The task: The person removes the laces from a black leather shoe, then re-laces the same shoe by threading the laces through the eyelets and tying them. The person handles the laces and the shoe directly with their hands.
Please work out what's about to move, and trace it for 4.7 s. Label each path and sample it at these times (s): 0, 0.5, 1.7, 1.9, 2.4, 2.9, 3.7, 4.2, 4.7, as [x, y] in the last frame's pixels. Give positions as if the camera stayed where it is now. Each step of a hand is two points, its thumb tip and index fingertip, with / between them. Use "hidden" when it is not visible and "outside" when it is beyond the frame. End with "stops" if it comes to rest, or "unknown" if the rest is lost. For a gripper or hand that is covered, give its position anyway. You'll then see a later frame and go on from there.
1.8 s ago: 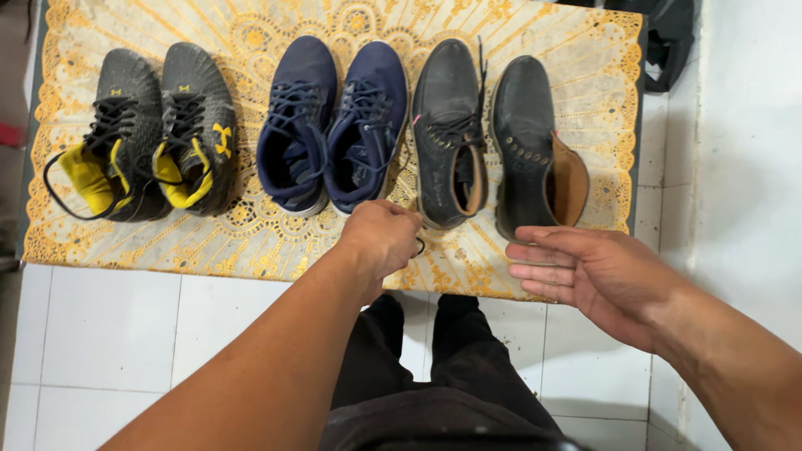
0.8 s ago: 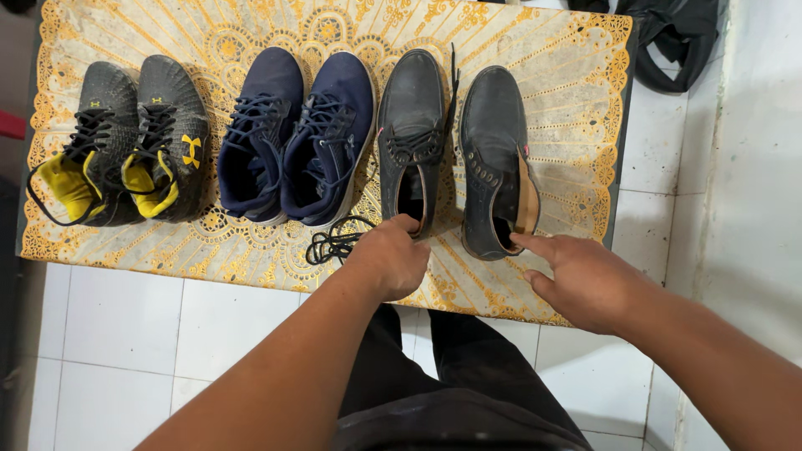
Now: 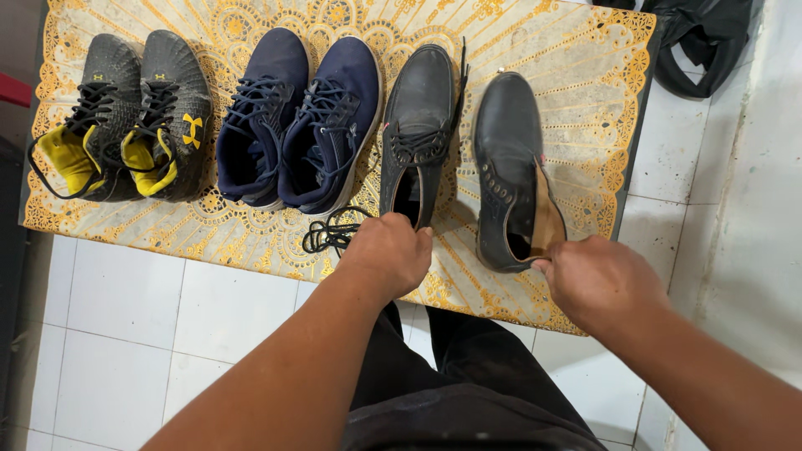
black leather shoe without laces: [513, 172] [513, 171] [513, 166] [512, 166] [505, 158] [488, 138] stops
black shoelace: [424, 140] [424, 140] [424, 140] [424, 140] [424, 140] [438, 134] [449, 142] [437, 147] [434, 144]
left hand: [426, 230]/[398, 247] [423, 236]/[397, 247] [414, 221]/[395, 214] [404, 216]/[371, 200] [409, 213]/[387, 223] [431, 218]/[417, 225] [408, 190]/[399, 201] [400, 197]/[388, 198] [383, 185]/[367, 166]
right hand: [538, 266]/[560, 278] [533, 253]/[559, 275] [516, 266]/[529, 240] [517, 257]/[526, 241] [484, 252]/[496, 245] [452, 212]/[475, 224] [488, 200]/[500, 257] [474, 192]/[489, 221] [463, 200]/[482, 238]

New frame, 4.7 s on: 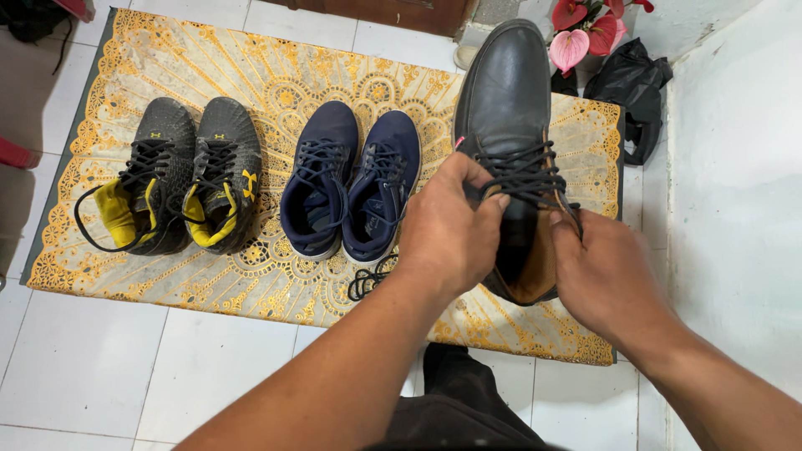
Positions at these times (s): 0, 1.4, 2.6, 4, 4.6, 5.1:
black leather shoe with laces: [511, 157] [506, 173] [496, 155] [457, 168] [460, 172] [480, 178]
black shoelace: [520, 175] [504, 187] [504, 174] [495, 172] [507, 203] [506, 188]
left hand: [504, 199]/[480, 189] [384, 164]/[389, 174] [481, 204]/[467, 215] [495, 220]/[498, 207] [494, 217]/[487, 209] [484, 194]/[482, 187]
right hand: [554, 213]/[559, 246] [554, 212]/[557, 253] [542, 213]/[544, 243] [516, 209]/[522, 250] [515, 210]/[523, 252] [526, 209]/[531, 250]

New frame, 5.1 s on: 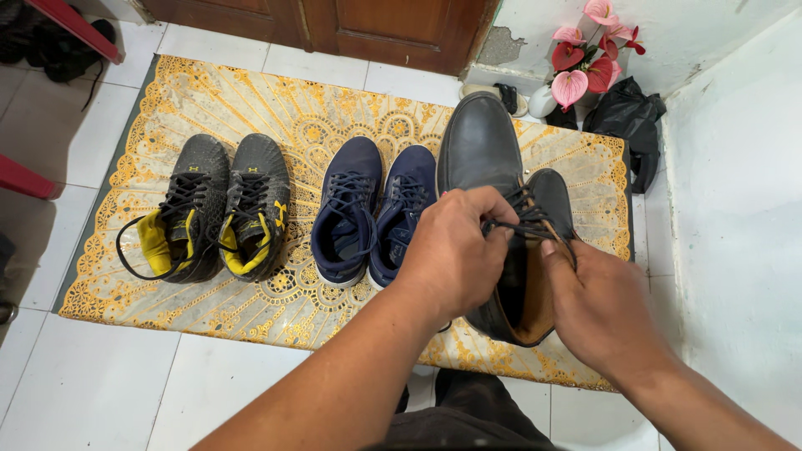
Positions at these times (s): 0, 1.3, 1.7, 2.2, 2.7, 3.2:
black leather shoe with laces: [499, 213] [496, 213] [496, 221] [493, 247] [493, 238] [494, 247]
black shoelace: [524, 223] [516, 215] [525, 236] [512, 235] [524, 239] [520, 235]
left hand: [507, 229]/[505, 223] [493, 216]/[485, 224] [498, 239]/[515, 229] [494, 221]/[498, 234] [538, 272]/[508, 272] [506, 240]/[503, 238]
right hand: [545, 242]/[551, 281] [548, 249]/[556, 272] [550, 263]/[556, 272] stops

